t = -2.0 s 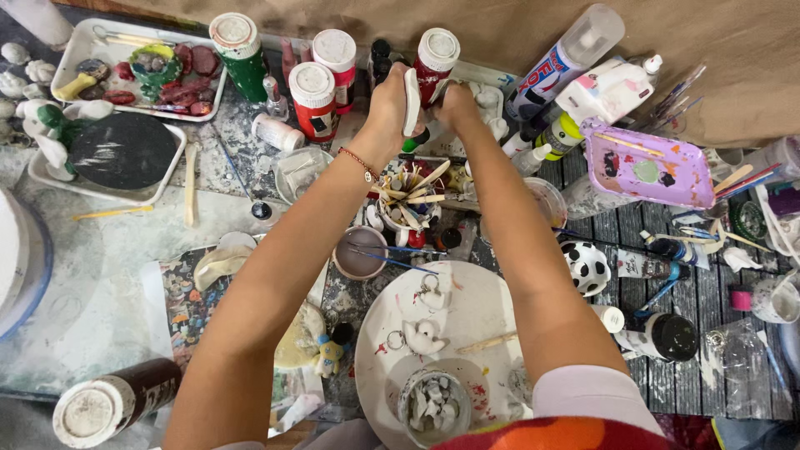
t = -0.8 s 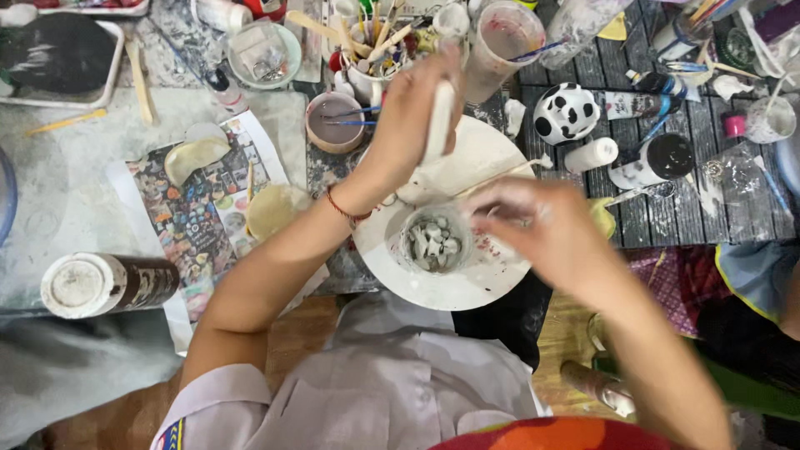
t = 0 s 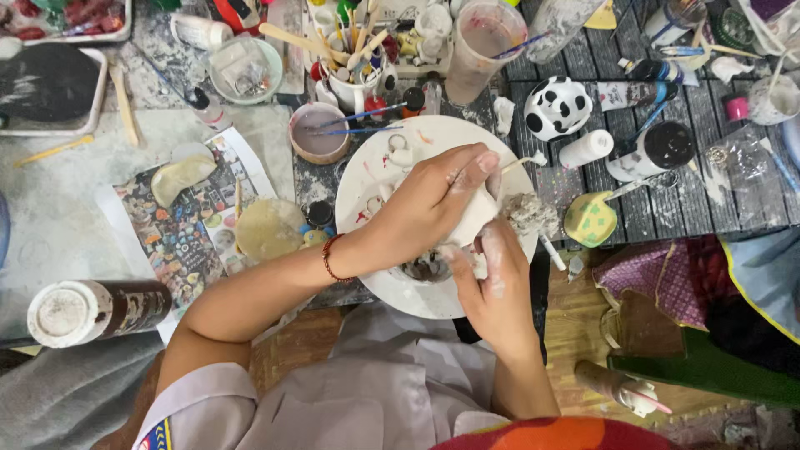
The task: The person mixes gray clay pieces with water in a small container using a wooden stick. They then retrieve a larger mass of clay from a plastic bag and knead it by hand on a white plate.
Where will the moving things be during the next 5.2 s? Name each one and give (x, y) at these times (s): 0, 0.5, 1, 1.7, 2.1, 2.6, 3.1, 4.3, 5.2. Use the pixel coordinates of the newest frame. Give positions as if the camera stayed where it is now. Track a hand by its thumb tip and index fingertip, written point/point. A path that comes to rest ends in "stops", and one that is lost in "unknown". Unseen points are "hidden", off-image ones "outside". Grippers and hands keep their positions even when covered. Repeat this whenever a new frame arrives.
flat white clay slab: (474, 217) (482, 233) (465, 237) (445, 241) (445, 240) (454, 242) (425, 240) hidden (450, 237)
left hand: (488, 164)/(489, 182) (495, 207)/(482, 201) (479, 176)/(451, 216) (473, 168)/(453, 202) (470, 166)/(459, 195) (478, 173)/(476, 182) (483, 181)/(443, 204) (498, 208)/(465, 230) (477, 174)/(459, 196)
right hand: (455, 250)/(468, 231) (480, 230)/(473, 234) (460, 218)/(457, 230) (457, 209)/(454, 223) (462, 208)/(456, 228) (479, 207)/(478, 233) (451, 239)/(455, 221) (488, 239)/(485, 227) (472, 198)/(461, 168)

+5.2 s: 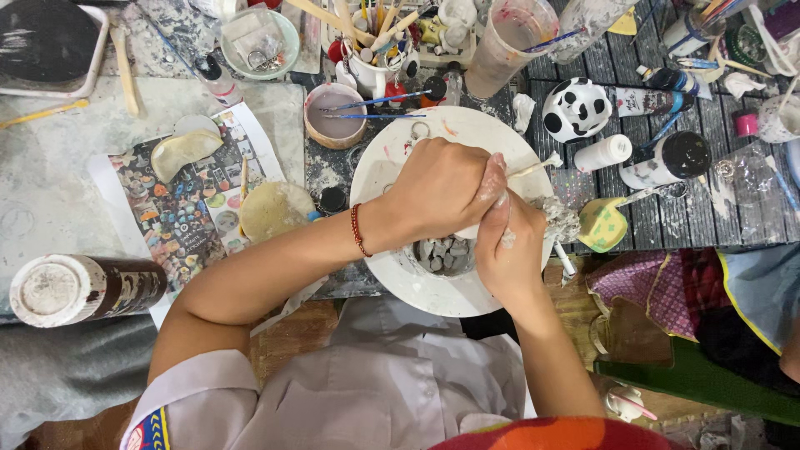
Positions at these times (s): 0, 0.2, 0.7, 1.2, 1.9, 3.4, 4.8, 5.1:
flat white clay slab: (469, 231) (469, 228) (466, 224) (447, 240) (456, 237) hidden hidden hidden
left hand: (504, 167)/(480, 189) (501, 164)/(472, 184) (495, 151)/(465, 181) (492, 180)/(449, 201) (483, 176)/(469, 185) (519, 169)/(493, 184) (520, 167)/(510, 157) (505, 154)/(507, 162)
right hand: (496, 192)/(485, 161) (497, 187)/(487, 150) (496, 179)/(485, 148) (471, 219)/(467, 215) (456, 250)/(473, 215) (520, 187)/(488, 216) (517, 193)/(492, 215) (507, 195)/(498, 209)

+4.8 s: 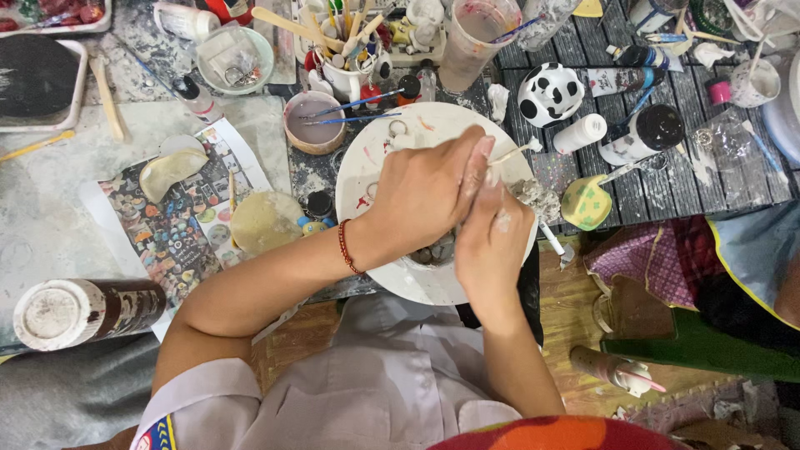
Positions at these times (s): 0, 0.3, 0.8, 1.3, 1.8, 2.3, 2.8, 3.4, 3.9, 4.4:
flat white clay slab: hidden hidden (484, 191) (472, 197) (461, 201) (477, 166) (475, 187) (474, 210) (475, 189) (477, 166)
left hand: (487, 151)/(479, 144) (471, 141)/(477, 149) (475, 149)/(468, 168) (493, 159)/(490, 172) (488, 148)/(470, 167) (474, 173)/(480, 147) (482, 162)/(466, 177) (487, 162)/(469, 177) (467, 132)/(447, 152) (479, 172)/(485, 159)
right hand: (488, 177)/(470, 203) (478, 179)/(474, 195) (478, 180)/(478, 189) (473, 197)/(464, 184) (451, 206)/(455, 217) (478, 193)/(472, 206) (483, 186)/(472, 215) (500, 182)/(478, 222) (457, 212)/(464, 212) (477, 200)/(469, 195)

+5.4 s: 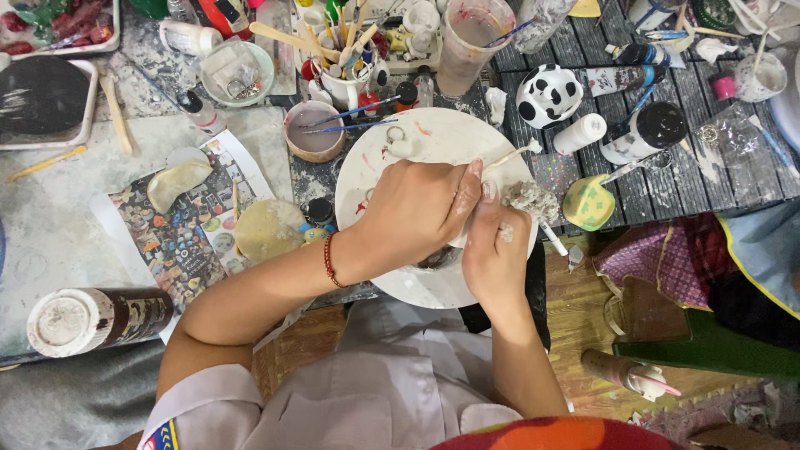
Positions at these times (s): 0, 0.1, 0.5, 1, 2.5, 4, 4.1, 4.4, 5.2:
flat white clay slab: (461, 234) (461, 234) (465, 231) (445, 211) (449, 196) (466, 201) (471, 199) (467, 200) (456, 202)
left hand: (482, 175)/(454, 197) (482, 180)/(457, 197) (492, 187)/(468, 192) (472, 162)/(441, 178) (474, 157)/(452, 157) (473, 161)/(452, 178) (472, 160)/(455, 179) (482, 177)/(458, 192) (470, 163)/(433, 183)
right hand: (489, 190)/(474, 229) (490, 193)/(476, 234) (496, 189)/(467, 212) (463, 210)/(461, 209) (452, 213)/(454, 214) (467, 198)/(463, 187) (470, 196)/(461, 194) (476, 196)/(464, 188) (456, 203)/(458, 214)

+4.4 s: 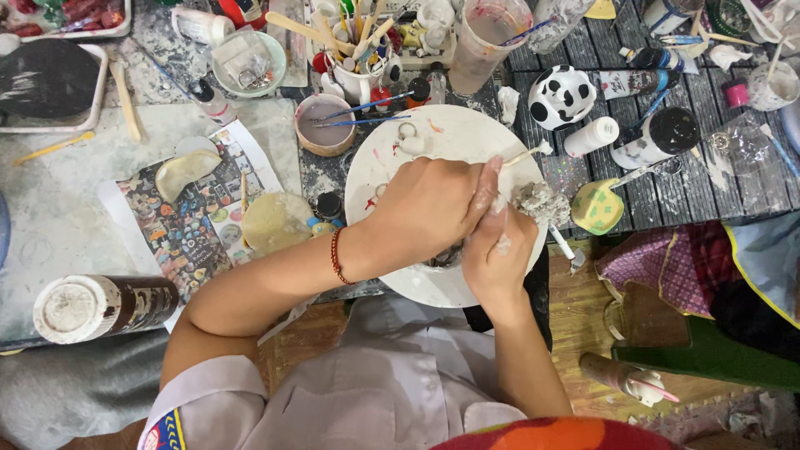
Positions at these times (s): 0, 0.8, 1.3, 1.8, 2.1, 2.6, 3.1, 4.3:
flat white clay slab: (482, 201) (471, 203) (470, 224) (478, 222) (483, 222) (485, 217) (488, 211) hidden
left hand: (499, 178)/(472, 192) (487, 164)/(448, 183) (498, 175)/(485, 159) (499, 178)/(476, 195) (508, 179)/(480, 203) (479, 156)/(453, 183) (500, 171)/(491, 178) (506, 173)/(481, 202)
right hand: (491, 198)/(478, 189) (470, 204)/(471, 215) (491, 202)/(484, 192) (502, 200)/(479, 210) (507, 205)/(491, 225) (475, 204)/(475, 196) (514, 182)/(497, 204) (504, 195)/(487, 202)

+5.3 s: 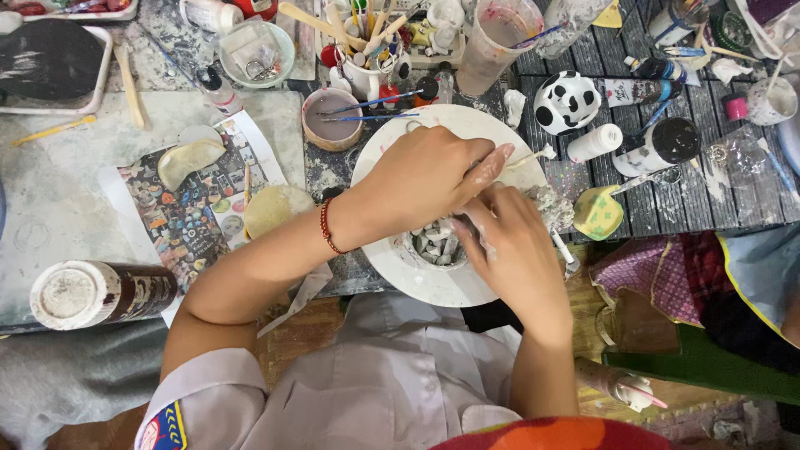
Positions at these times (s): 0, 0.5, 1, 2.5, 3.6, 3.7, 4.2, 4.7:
flat white clay slab: hidden (491, 202) (505, 217) hidden (471, 204) (468, 205) (449, 211) hidden
left hand: (503, 157)/(474, 175) (504, 181)/(476, 173) (512, 197)/(520, 174) (521, 187)/(506, 185) (483, 190)/(452, 178) (484, 195)/(462, 173) (447, 183)/(438, 190) (461, 171)/(445, 202)
right hand: (459, 228)/(466, 204) (486, 220)/(499, 202) (504, 208)/(489, 197) (535, 197)/(516, 213) (484, 212)/(485, 203) (500, 200)/(495, 198) (458, 204)/(457, 213) (469, 187)/(463, 196)

